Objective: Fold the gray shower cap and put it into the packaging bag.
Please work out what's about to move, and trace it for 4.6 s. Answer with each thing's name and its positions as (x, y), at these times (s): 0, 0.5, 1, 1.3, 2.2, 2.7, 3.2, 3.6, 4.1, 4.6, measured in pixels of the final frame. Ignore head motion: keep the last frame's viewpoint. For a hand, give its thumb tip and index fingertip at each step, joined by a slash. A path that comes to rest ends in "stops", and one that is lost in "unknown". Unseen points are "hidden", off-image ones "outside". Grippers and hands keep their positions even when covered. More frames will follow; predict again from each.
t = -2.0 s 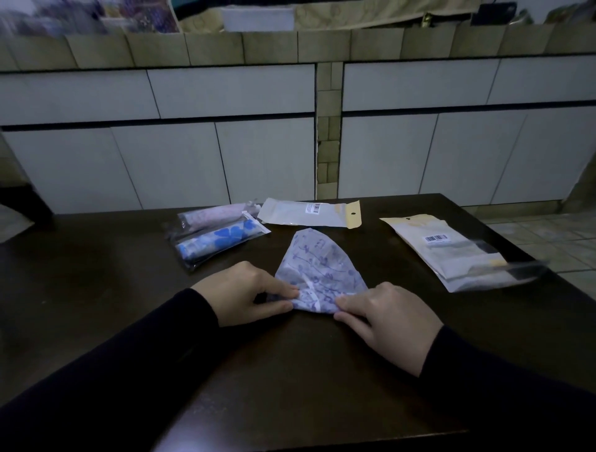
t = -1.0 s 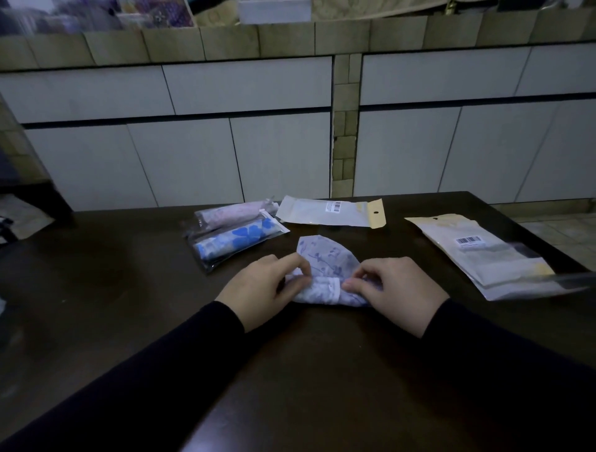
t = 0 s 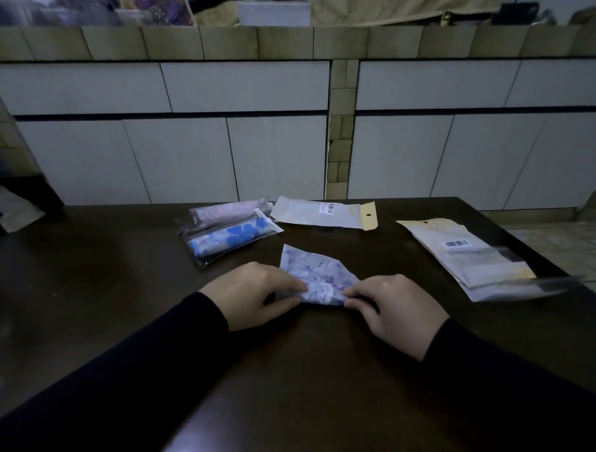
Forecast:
gray floral shower cap: (319, 280) (325, 281) (314, 279) (319, 280) (319, 283) (323, 285) (320, 287) (326, 283) (350, 274) (354, 272)
left hand: (300, 297)/(310, 284) (302, 277)/(307, 277) (295, 274)/(309, 266) (287, 284)/(317, 264) (305, 273)/(308, 272) (308, 290)/(312, 270) (306, 293)/(315, 275) (305, 293)/(322, 270) (318, 290)/(331, 274) (324, 289)/(335, 268)
right hand: (339, 296)/(332, 285) (345, 275)/(341, 276) (334, 285)/(320, 263) (329, 291)/(321, 262) (338, 275)/(324, 262) (335, 288)/(326, 269) (337, 285)/(323, 262) (352, 284)/(338, 265) (420, 277)/(400, 247) (450, 283)/(446, 275)

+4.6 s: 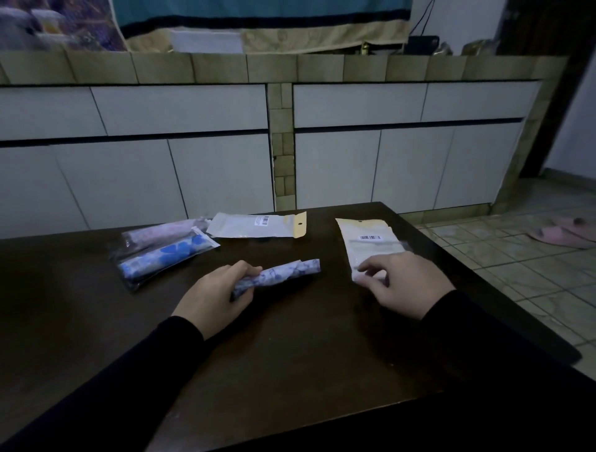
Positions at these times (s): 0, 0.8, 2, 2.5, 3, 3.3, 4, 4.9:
gray floral shower cap: (277, 275) (271, 267) (204, 256) (200, 313) (186, 312) (190, 305) (192, 293) (192, 297)
packaging bag with yellow header: (374, 248) (360, 248) (269, 286) (267, 281) (258, 279) (260, 280) (257, 292) (259, 292)
packaging bag with yellow header: hidden (364, 221) (332, 271) stops
left hand: (251, 294)/(260, 273) (247, 289)/(256, 263) (179, 264)/(181, 259) (172, 305)/(184, 298) (159, 304)/(172, 294) (162, 297)/(171, 291) (177, 281)/(186, 275) (192, 304)/(198, 297)
right hand: (355, 274)/(355, 268) (355, 251)/(350, 232) (265, 299)/(270, 284) (254, 301)/(262, 296) (241, 314)/(248, 315) (238, 288)/(249, 294) (234, 304)/(228, 275) (231, 303)/(227, 275)

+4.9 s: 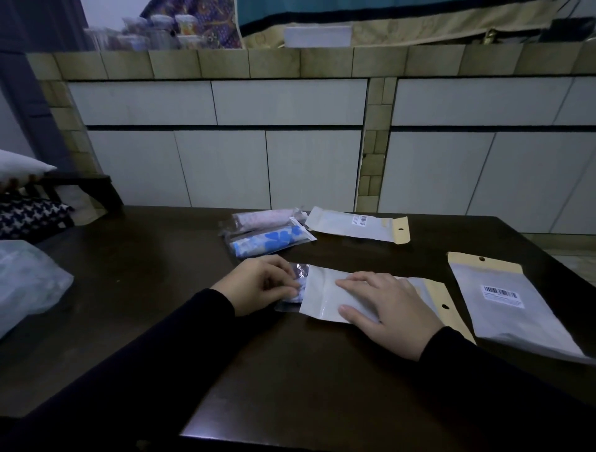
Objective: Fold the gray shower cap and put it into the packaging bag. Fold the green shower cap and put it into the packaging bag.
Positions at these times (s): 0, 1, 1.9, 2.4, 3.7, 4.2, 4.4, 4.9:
green floral shower cap: (26, 281) (26, 281) (26, 281) outside (187, 254) (367, 316) (386, 315) (335, 310)
packaging bag with yellow header: (371, 298) (372, 299) (341, 272) (341, 272) (341, 272) hidden hidden hidden
left hand: (297, 294)/(301, 288) (289, 289)/(306, 286) (181, 277)/(184, 272) (26, 297)/(9, 290) (183, 199)/(181, 197) (314, 259)/(312, 257) (326, 263)/(326, 264) (267, 266)/(264, 270)
right hand: (337, 302)/(332, 272) (336, 304)/(332, 273) (234, 279)/(236, 263) (48, 307)/(18, 282) (288, 207)/(272, 219) (386, 256)/(380, 272) (405, 260)/(392, 276) (359, 272)/(365, 279)

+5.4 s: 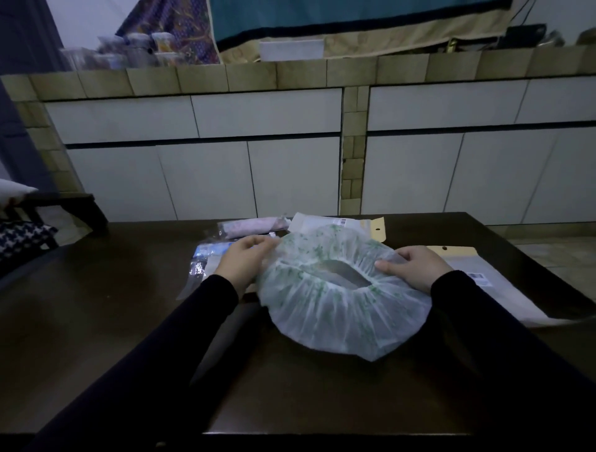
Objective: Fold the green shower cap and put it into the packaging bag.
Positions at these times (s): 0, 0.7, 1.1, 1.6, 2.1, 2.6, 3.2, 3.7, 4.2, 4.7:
green floral shower cap: (343, 291) (348, 293) (346, 295) (355, 295) (348, 287) (353, 295) (354, 308) stops
packaging bag with yellow header: (207, 266) (218, 280) (209, 277) stops
left hand: (278, 240)/(279, 243) (261, 267)/(262, 262) (297, 266)/(291, 271) (311, 275)/(296, 264) (284, 276)/(280, 270) (349, 311)/(311, 260) (331, 293)/(304, 251) (318, 279)/(288, 245) (330, 302)/(306, 260) (354, 340)/(329, 272)
right hand: (371, 264)/(379, 265) (360, 276)/(368, 267) (374, 263)/(367, 254) (374, 278)/(367, 266) (380, 287)/(378, 267) (360, 290)/(367, 267) (332, 272)/(331, 248) (341, 259)/(341, 246) (353, 264)/(351, 248) (365, 296)/(363, 265)

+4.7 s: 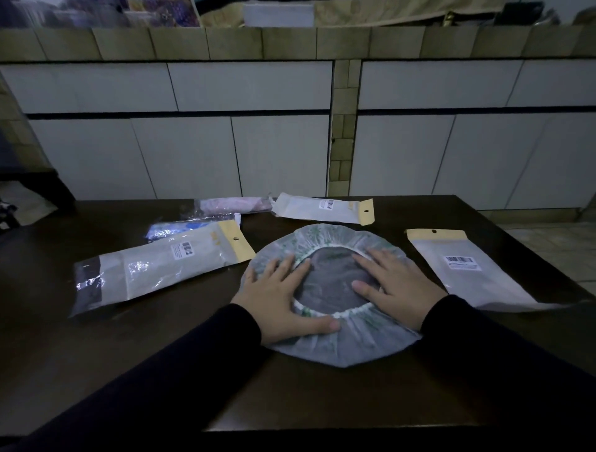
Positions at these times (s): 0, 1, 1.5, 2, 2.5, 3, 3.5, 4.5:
green floral shower cap: (335, 294) (330, 293) (330, 295) (328, 286) (331, 273) (328, 258) (324, 258) (315, 262)
left hand: (338, 328)/(313, 256) (317, 284)/(313, 253) (274, 305)/(273, 296) (225, 289)/(275, 291) (253, 293)/(271, 283) (266, 258)/(254, 265) (262, 252)/(252, 260) (320, 265)/(307, 237)
right hand: (351, 280)/(350, 248) (331, 301)/(337, 299) (358, 348)/(354, 328) (362, 308)/(356, 308) (361, 275)/(359, 285) (379, 258)/(381, 277) (377, 246)/(377, 243) (315, 262)/(309, 242)

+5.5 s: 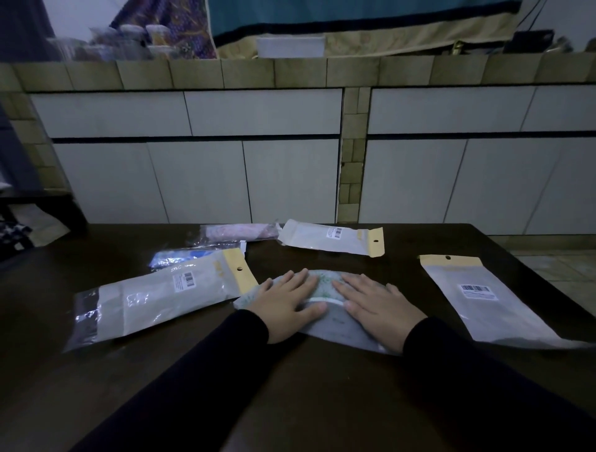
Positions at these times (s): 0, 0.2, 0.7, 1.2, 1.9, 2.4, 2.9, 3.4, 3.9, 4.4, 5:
green floral shower cap: (329, 308) (334, 323) (365, 333) (351, 336) (321, 322) (323, 314) (325, 312) (322, 314) (324, 313) (324, 310) (319, 303)
left hand: (325, 303)/(319, 271) (316, 307)/(319, 280) (337, 326)/(337, 287) (332, 333)/(332, 329) (290, 341)/(300, 334) (272, 359)/(294, 339) (285, 353)/(271, 363) (284, 347)/(273, 355) (293, 354)/(292, 345) (291, 361)/(294, 341) (291, 330)/(286, 334)
right hand: (353, 332)/(333, 290) (349, 314)/(335, 288) (389, 333)/(366, 315) (358, 371)/(355, 361) (337, 373)/(347, 370) (337, 363)/(335, 361) (326, 367)/(349, 371) (316, 372)/(338, 376) (316, 377)/(314, 358) (322, 381)/(321, 356) (333, 329)/(345, 342)

